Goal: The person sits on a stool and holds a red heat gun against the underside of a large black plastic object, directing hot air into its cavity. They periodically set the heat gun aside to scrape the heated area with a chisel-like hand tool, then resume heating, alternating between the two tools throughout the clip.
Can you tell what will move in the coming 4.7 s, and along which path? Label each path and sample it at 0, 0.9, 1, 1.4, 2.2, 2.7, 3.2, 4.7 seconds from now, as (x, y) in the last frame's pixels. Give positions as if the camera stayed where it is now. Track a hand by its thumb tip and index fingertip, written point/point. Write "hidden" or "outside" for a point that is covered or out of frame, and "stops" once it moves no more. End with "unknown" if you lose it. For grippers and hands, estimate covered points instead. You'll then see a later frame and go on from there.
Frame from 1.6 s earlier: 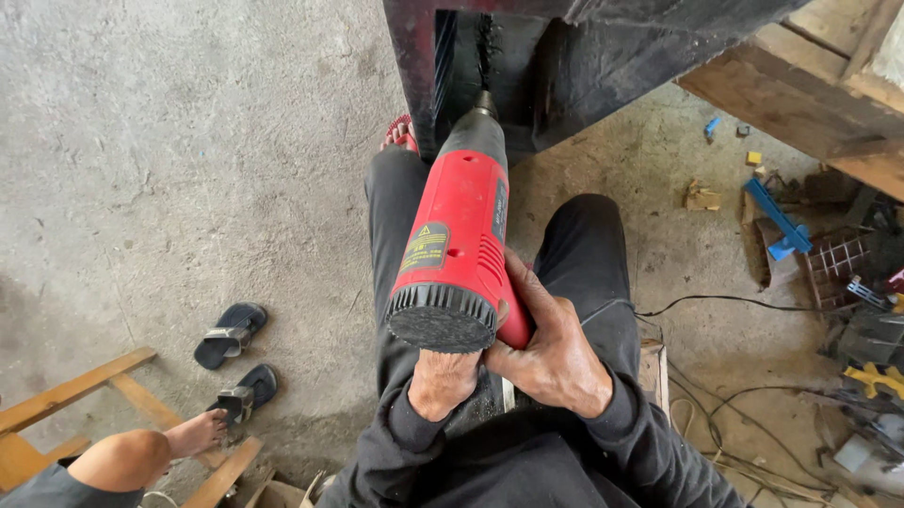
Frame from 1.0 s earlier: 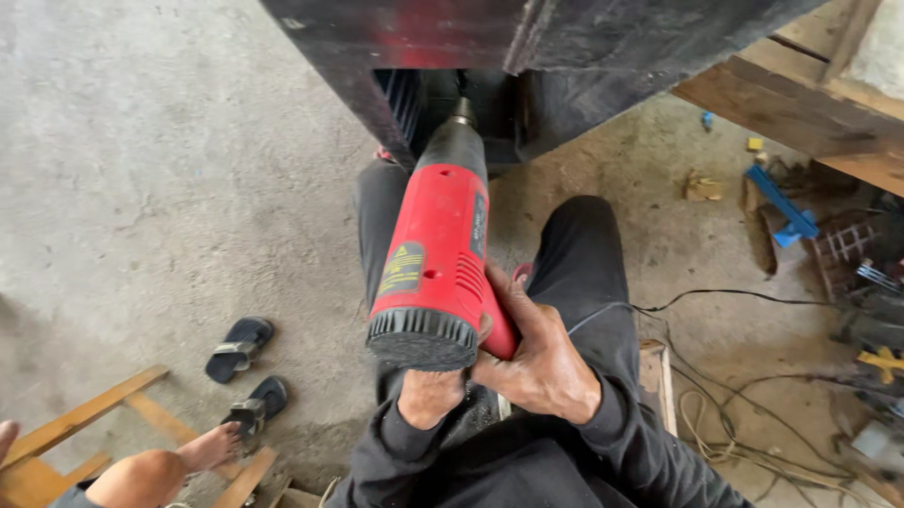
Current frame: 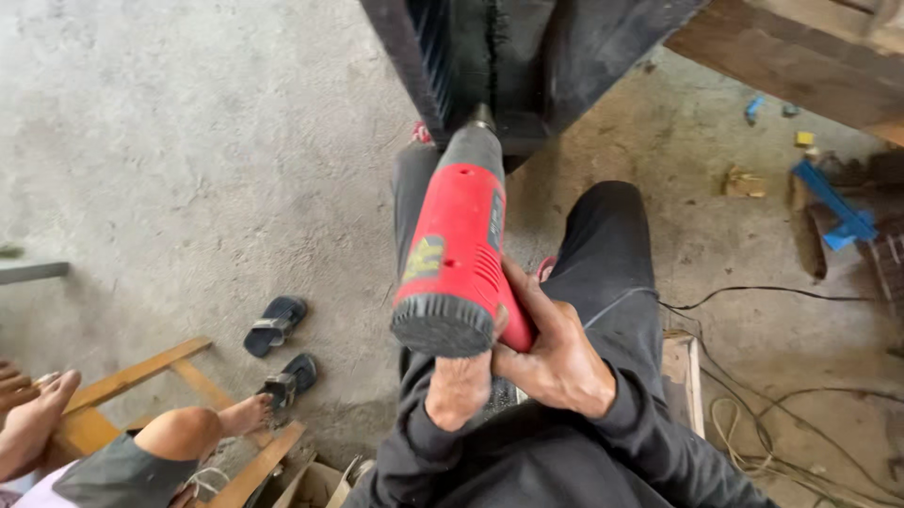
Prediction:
red heat gun: (458, 243) (471, 247) (472, 245) (475, 246) (469, 238) (467, 241) (469, 241) (465, 217)
left hand: (487, 343)/(501, 316) (497, 355)/(512, 325) (497, 355)/(511, 324) (499, 353)/(506, 320) (496, 341)/(500, 303) (495, 342)/(500, 309) (494, 359)/(504, 328) (490, 319)/(496, 285)
right hand: (485, 345)/(503, 251) (495, 355)/(511, 254) (495, 354)/(509, 255) (484, 347)/(506, 254) (470, 343)/(495, 247) (470, 346)/(495, 247) (474, 349)/(494, 250) (491, 329)/(505, 224)

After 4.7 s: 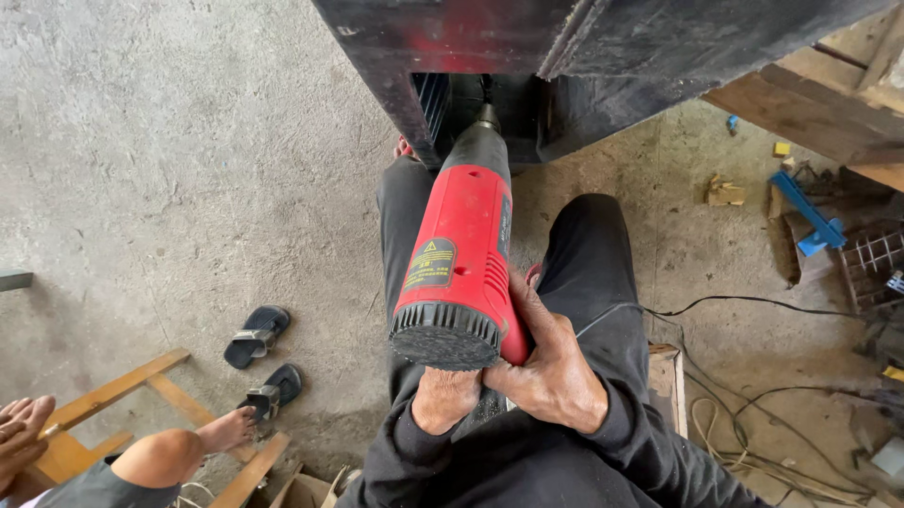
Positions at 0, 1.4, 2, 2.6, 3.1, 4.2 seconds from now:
red heat gun: (460, 247) (462, 282) (464, 286) (465, 281) (467, 281) (458, 275)
left hand: (484, 345)/(489, 311) (488, 384)/(488, 350) (495, 383)/(501, 355) (491, 372)/(490, 335) (495, 380)/(489, 340) (490, 378)/(505, 350)
right hand: (488, 364)/(502, 259) (482, 393)/(504, 295) (480, 391)/(499, 296) (477, 389)/(500, 292) (478, 390)/(497, 293) (485, 388)/(500, 290)

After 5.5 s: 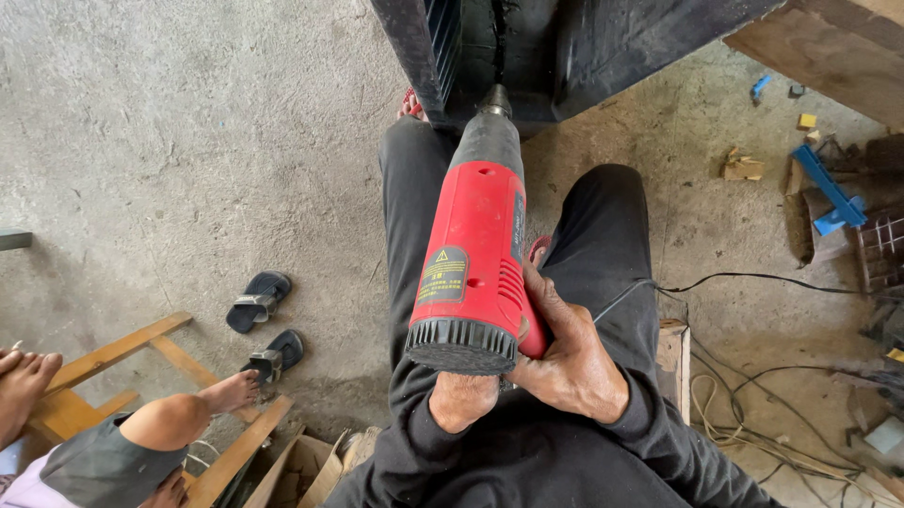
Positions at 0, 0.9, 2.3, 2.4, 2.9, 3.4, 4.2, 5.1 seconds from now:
red heat gun: (476, 244) (473, 238) (477, 229) (478, 226) (481, 208) (480, 208) (481, 210) (482, 199)
left hand: (501, 351)/(516, 325) (500, 344)/(518, 321) (509, 340)/(526, 311) (511, 338)/(528, 307) (510, 304)/(524, 253) (509, 306)/(526, 240) (512, 309)/(525, 249) (515, 294)/(528, 226)
right hand: (491, 360)/(518, 255) (494, 356)/(516, 249) (504, 350)/(523, 241) (503, 351)/(522, 242) (500, 331)/(523, 229) (501, 332)/(519, 226) (503, 333)/(524, 232) (499, 326)/(520, 223)

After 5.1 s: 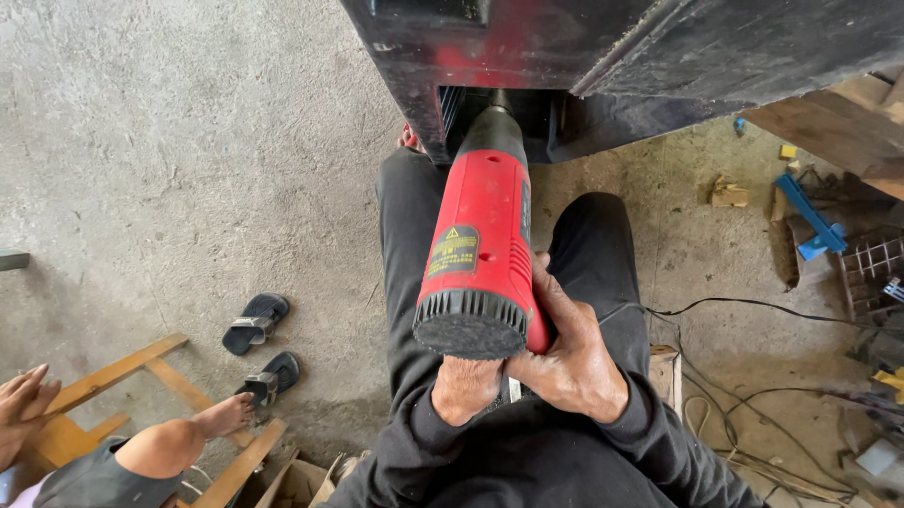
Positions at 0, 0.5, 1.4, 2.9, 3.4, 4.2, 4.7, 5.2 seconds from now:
red heat gun: (484, 231) (483, 225) (482, 279) (487, 277) (489, 279) (485, 292) (487, 284) (490, 274)
left hand: (517, 322)/(528, 257) (509, 342)/(520, 306) (513, 382)/(522, 344) (525, 358)/(529, 302) (522, 361)/(531, 309) (535, 362)/(535, 329) (538, 358)/(538, 323) (542, 352)/(542, 322)
right hand: (500, 351)/(520, 253) (500, 344)/(524, 245) (500, 398)/(515, 302) (503, 385)/(521, 292) (501, 381)/(519, 295) (497, 382)/(520, 304) (495, 380)/(518, 299) (501, 371)/(522, 290)

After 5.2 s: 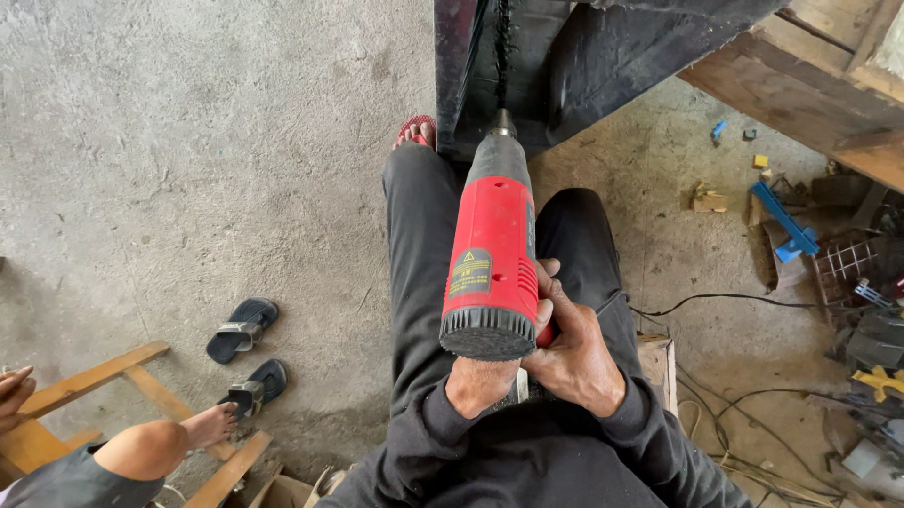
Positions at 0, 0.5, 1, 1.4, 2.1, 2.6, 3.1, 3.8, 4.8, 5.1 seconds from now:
red heat gun: (494, 243) (491, 236) (484, 231) (480, 233) (485, 225) (497, 217) (494, 209) (493, 201) stops
left hand: (547, 311)/(546, 284) (543, 301)/(546, 270) (533, 297)/(536, 252) (529, 299)/(532, 253) (538, 288)/(538, 242) (550, 277)/(545, 231) (553, 271)/(542, 219) (551, 260)/(545, 209) stops
right hand: (505, 341)/(525, 261) (498, 340)/(518, 255) (496, 336)/(514, 249) (501, 344)/(519, 246) (505, 338)/(521, 240) (508, 324)/(530, 232) (512, 318)/(531, 224) (513, 314)/(535, 214) (514, 311)/(535, 212) (512, 306)/(534, 212)

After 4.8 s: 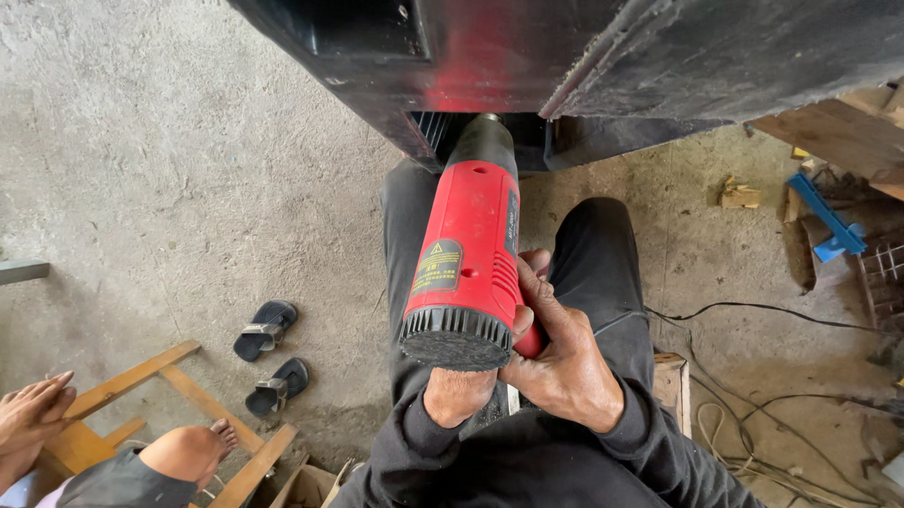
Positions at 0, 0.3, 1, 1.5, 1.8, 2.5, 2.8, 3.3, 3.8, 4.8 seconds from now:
red heat gun: (469, 243) (471, 241) (478, 228) (482, 252) (485, 277) (486, 297) (484, 292) (482, 288) (453, 314) (472, 281)
left hand: (525, 316)/(524, 256) (526, 312)/(525, 256) (529, 308)/(530, 254) (537, 327)/(532, 266) (538, 356)/(533, 294) (535, 371)/(527, 306) (536, 363)/(531, 307) (534, 363)/(532, 322) (516, 367)/(496, 301) (516, 337)/(519, 315)
right hand: (495, 356)/(517, 253) (492, 352)/(515, 253) (493, 342)/(521, 243) (501, 365)/(524, 265) (498, 386)/(523, 290) (501, 397)/(516, 314) (501, 393)/(518, 307) (499, 388)/(515, 305) (583, 407)/(596, 328) (810, 421)/(875, 401)

